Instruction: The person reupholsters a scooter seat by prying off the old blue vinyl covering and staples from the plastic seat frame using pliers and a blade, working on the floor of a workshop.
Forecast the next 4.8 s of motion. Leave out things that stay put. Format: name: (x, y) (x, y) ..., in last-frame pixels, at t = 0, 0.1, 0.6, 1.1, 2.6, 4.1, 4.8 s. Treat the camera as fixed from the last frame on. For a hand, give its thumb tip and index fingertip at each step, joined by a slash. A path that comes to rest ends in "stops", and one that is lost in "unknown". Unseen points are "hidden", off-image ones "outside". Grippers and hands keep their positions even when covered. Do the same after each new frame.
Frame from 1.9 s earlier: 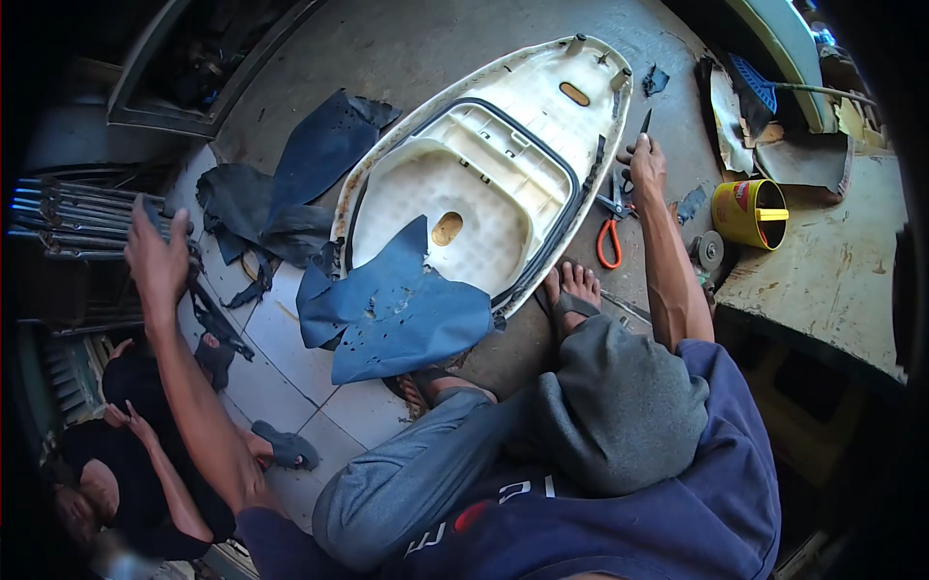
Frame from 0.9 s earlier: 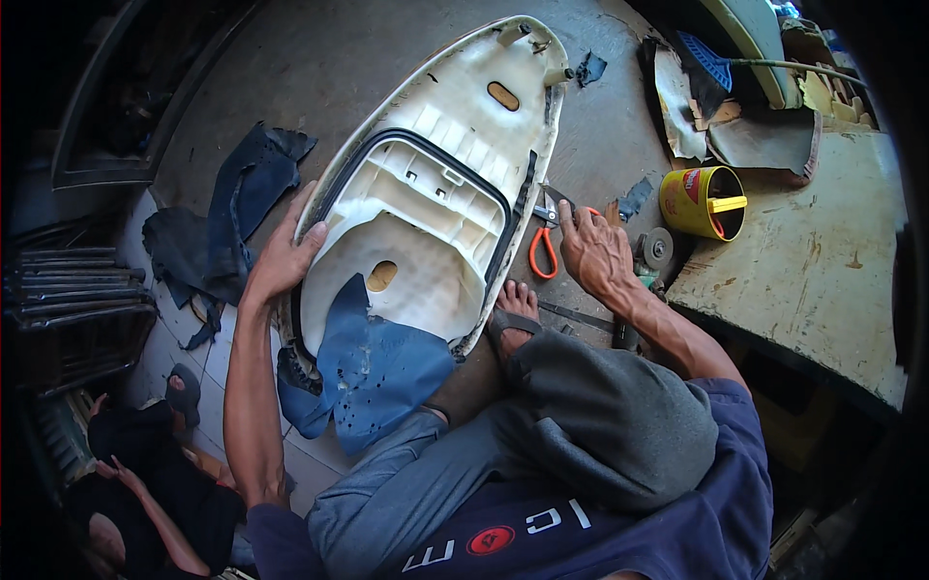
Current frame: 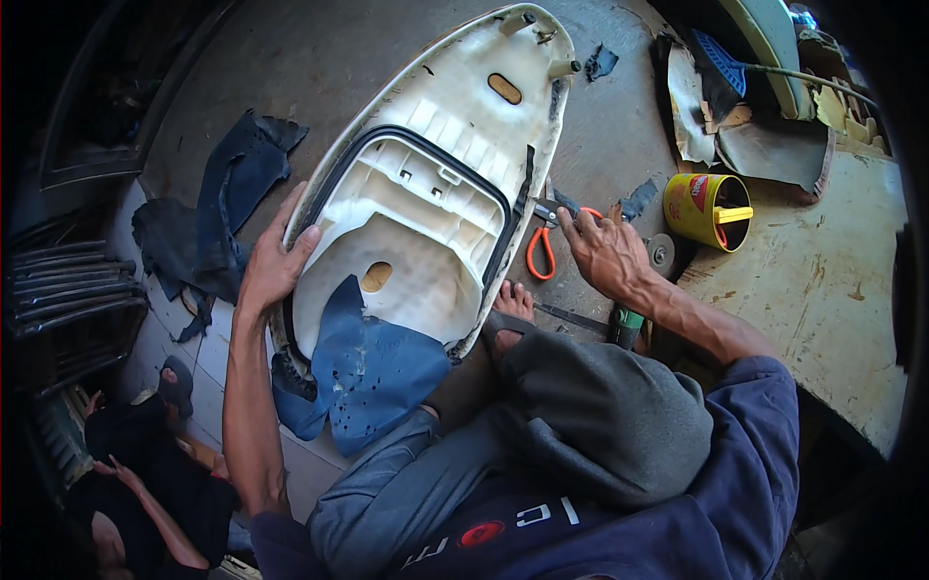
dark pointed pliers: (555, 209) (553, 208) (550, 204) (550, 220) (535, 228) (535, 249) (538, 247)
left hand: (322, 226)/(304, 187) (322, 226)/(304, 186) (323, 224)/(307, 186) (323, 230)/(307, 190) (326, 223)/(315, 189) (332, 220)/(323, 195) (330, 222)/(323, 199)
right hand: (585, 245)/(566, 208) (584, 247)/(567, 209) (582, 237)/(564, 205) (584, 246)/(562, 211) (556, 262)/(545, 223) (555, 283)/(543, 243) (560, 301)/(544, 260)

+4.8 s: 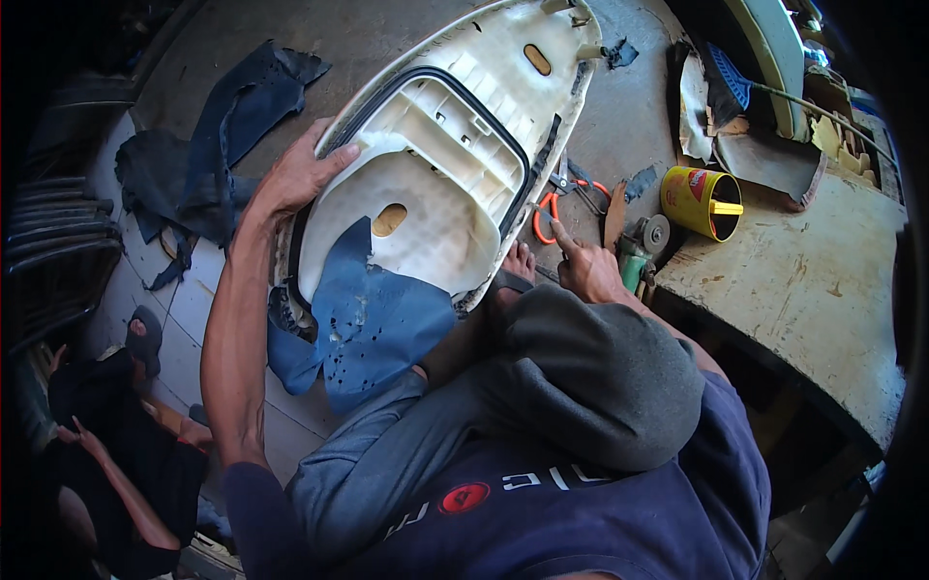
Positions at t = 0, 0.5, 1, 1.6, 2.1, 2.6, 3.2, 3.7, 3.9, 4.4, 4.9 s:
dark pointed pliers: (549, 219) (536, 222) (543, 231) (556, 234) (544, 235) (534, 238) (532, 240) (539, 240) (531, 236) (539, 239) (526, 253)
right hand: (564, 273)/(552, 232) (553, 271)/(545, 231) (569, 272)/(554, 235) (580, 274)/(566, 235) (566, 278)/(551, 242) (557, 279)/(546, 237) (557, 284)/(546, 247) (555, 289)/(551, 246) (550, 272)/(543, 234) (561, 288)/(551, 241) (545, 299)/(536, 257)

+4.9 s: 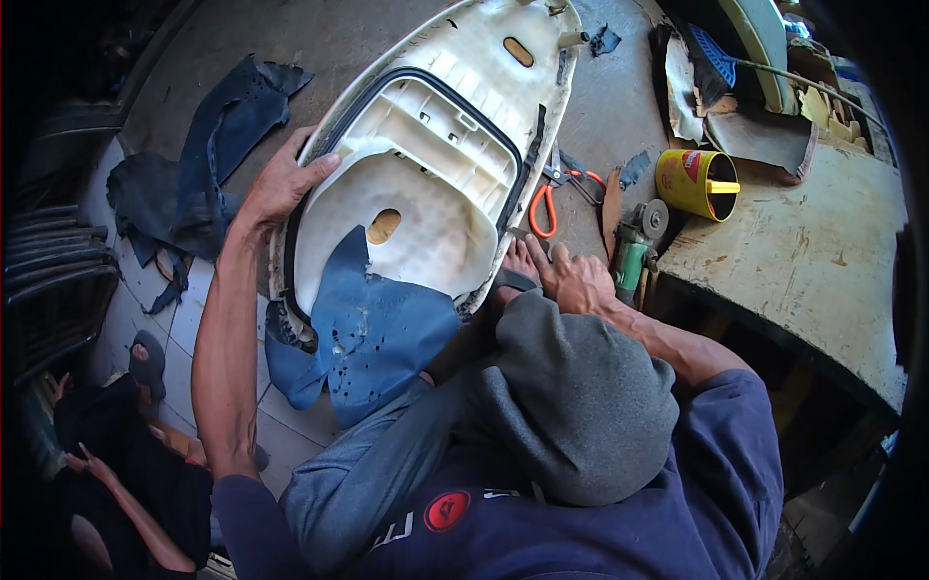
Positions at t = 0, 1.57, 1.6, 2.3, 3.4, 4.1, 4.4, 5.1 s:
white plastic scooter seat base: (430, 151) (435, 146) (432, 146) (429, 149) (432, 146) (429, 146) (431, 143) (446, 126)
dark pointed pliers: (523, 236) (525, 242) (524, 241) (519, 239) (509, 254) (542, 232) (548, 223) (596, 171)
left hand: (342, 150)/(331, 133) (349, 159)/(339, 132) (349, 159)/(339, 131) (339, 158)/(325, 132) (343, 159)/(331, 127) (330, 156)/(320, 131) (332, 161)/(321, 134) (418, 100)/(415, 75)
right hand: (547, 281)/(534, 240) (539, 281)/(537, 244) (539, 283)/(535, 245) (539, 287)/(528, 243) (522, 297)/(521, 252) (564, 263)/(549, 226) (572, 262)/(556, 224) (587, 197)/(597, 172)

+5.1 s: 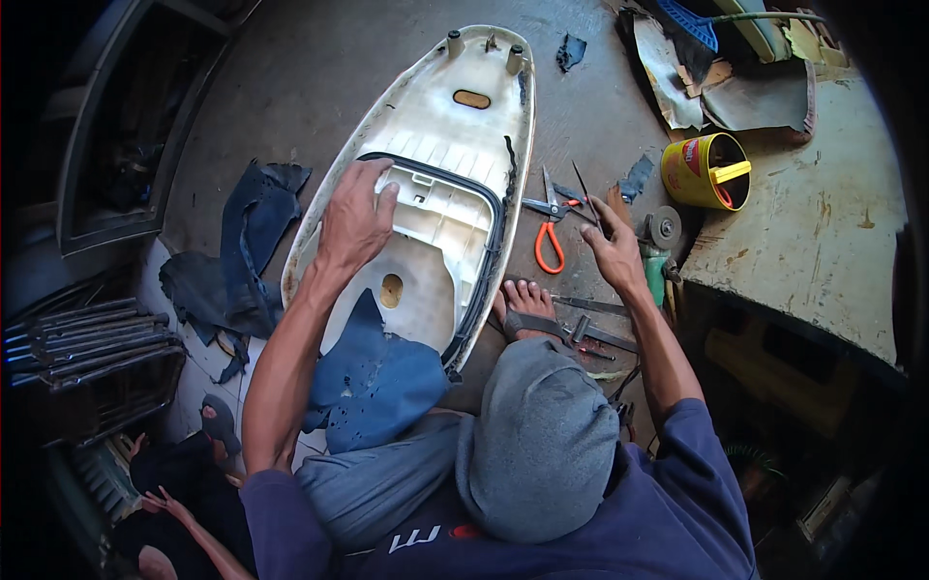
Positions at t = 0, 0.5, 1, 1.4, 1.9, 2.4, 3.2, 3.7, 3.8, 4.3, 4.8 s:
white plastic scooter seat base: (421, 203) (419, 187) (413, 189) (411, 187) (398, 197) (397, 211) (377, 161) (388, 162) (389, 161) (407, 156) (376, 154)
dark pointed pliers: (588, 199) (525, 142) (524, 141) (521, 127) (509, 112) (528, 143) (485, 100) (513, 156) (504, 147) (523, 138) (497, 116)
large torn blue vinyl cover piece: (372, 377) (372, 377) (372, 377) (372, 377) (372, 377) (372, 377) (408, 325) (456, 328) (457, 327) (456, 321) (342, 364)
long thin vinyl edge strip: (509, 171) (508, 163) (496, 163) (479, 182) (337, 501) (180, 360) (256, 296) stops
left hand: (388, 187)/(381, 163) (511, 163)/(500, 172) (501, 170)/(494, 175) (486, 175)/(481, 175) (240, 532)/(236, 535) (148, 329)/(123, 304) (502, 263)/(468, 214) (517, 226)/(507, 241) (507, 228)/(509, 247) (527, 357)/(508, 375) (195, 413)/(204, 427)
right hand: (582, 229)/(591, 198) (520, 147)/(529, 143) (518, 147)/(523, 146) (512, 142)/(521, 128) (506, 129)/(516, 114) (524, 158)/(529, 156) (483, 120)/(489, 106) (509, 172)/(525, 156) (498, 167)/(513, 149) (529, 162)/(528, 145) (488, 144)/(494, 125)

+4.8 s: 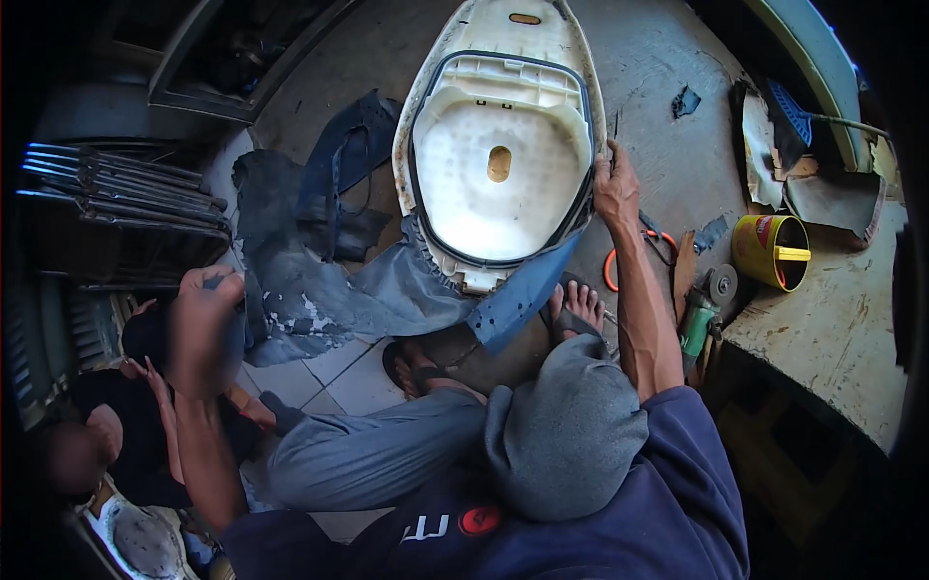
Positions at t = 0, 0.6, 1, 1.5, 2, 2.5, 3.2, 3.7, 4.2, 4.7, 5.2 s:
white plastic scooter seat base: (502, 123) (497, 122) (498, 120) (495, 120) (491, 123) (511, 103) (507, 101) (515, 98) (510, 96) (515, 92) (508, 86)
dark pointed pliers: (615, 133) (637, 215) stops
large torn blue vinyl cover piece: (399, 297) (438, 303) (489, 312) (472, 311) (458, 313) (567, 303) (545, 287) (575, 271) (548, 270) (551, 284) (543, 293)
left hand: (239, 277)/(240, 297) (397, 270)/(377, 256) (476, 285)/(462, 283) (433, 156)/(392, 149) (411, 155)/(385, 147) (440, 140)/(414, 131) (606, 111)/(569, 75) (612, 116)/(588, 73) (613, 115)/(565, 83) (621, 121)/(581, 92) (609, 102)/(567, 82)
right hand: (601, 154)/(610, 141) (640, 223)/(656, 211) (410, 230)/(443, 225) (406, 232)/(423, 238) (481, 318)/(499, 315) (636, 305)/(653, 308) (598, 160)/(616, 171) (555, 299)/(578, 305) (580, 200)/(603, 203) (557, 272)/(569, 282) (561, 231)/(582, 247)

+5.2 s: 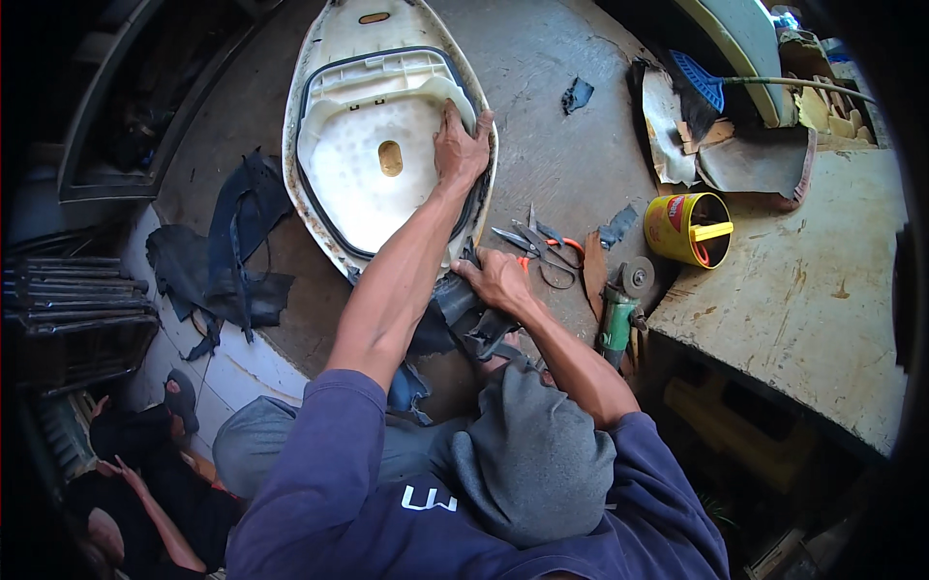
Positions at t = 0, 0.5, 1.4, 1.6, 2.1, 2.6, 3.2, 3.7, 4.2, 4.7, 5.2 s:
white plastic scooter seat base: (386, 120) (431, 118) (423, 122) (429, 114) (422, 114) (413, 105) (351, 122) (382, 136) (364, 191) stops
dark pointed pliers: (533, 235) (533, 235) (533, 235) (533, 235) (533, 235) (533, 235) (533, 235) (542, 236) (530, 233) (479, 219) (488, 211)
large torn blue vinyl cover piece: (457, 319) (475, 306) (417, 308) (410, 315) (430, 310) (434, 303) (716, 151) (683, 139) stops
left hand: (491, 117)/(448, 102) (526, 161)/(498, 136) (431, 144)/(426, 125) (372, 165)/(341, 130) (382, 191)/(331, 200) (350, 178)/(312, 177) (300, 212)/(280, 201) (335, 249)/(307, 240) (311, 316)/(284, 308) stops
right hand: (457, 264)/(484, 272) (507, 262)/(525, 268) (458, 311)/(488, 322) (412, 304)/(437, 283) (412, 267)/(424, 273) (444, 311)/(460, 313) (784, 115)/(816, 143) (550, 275)/(560, 245) (527, 266)/(535, 224) (506, 243)/(491, 215) (517, 224)/(497, 202)

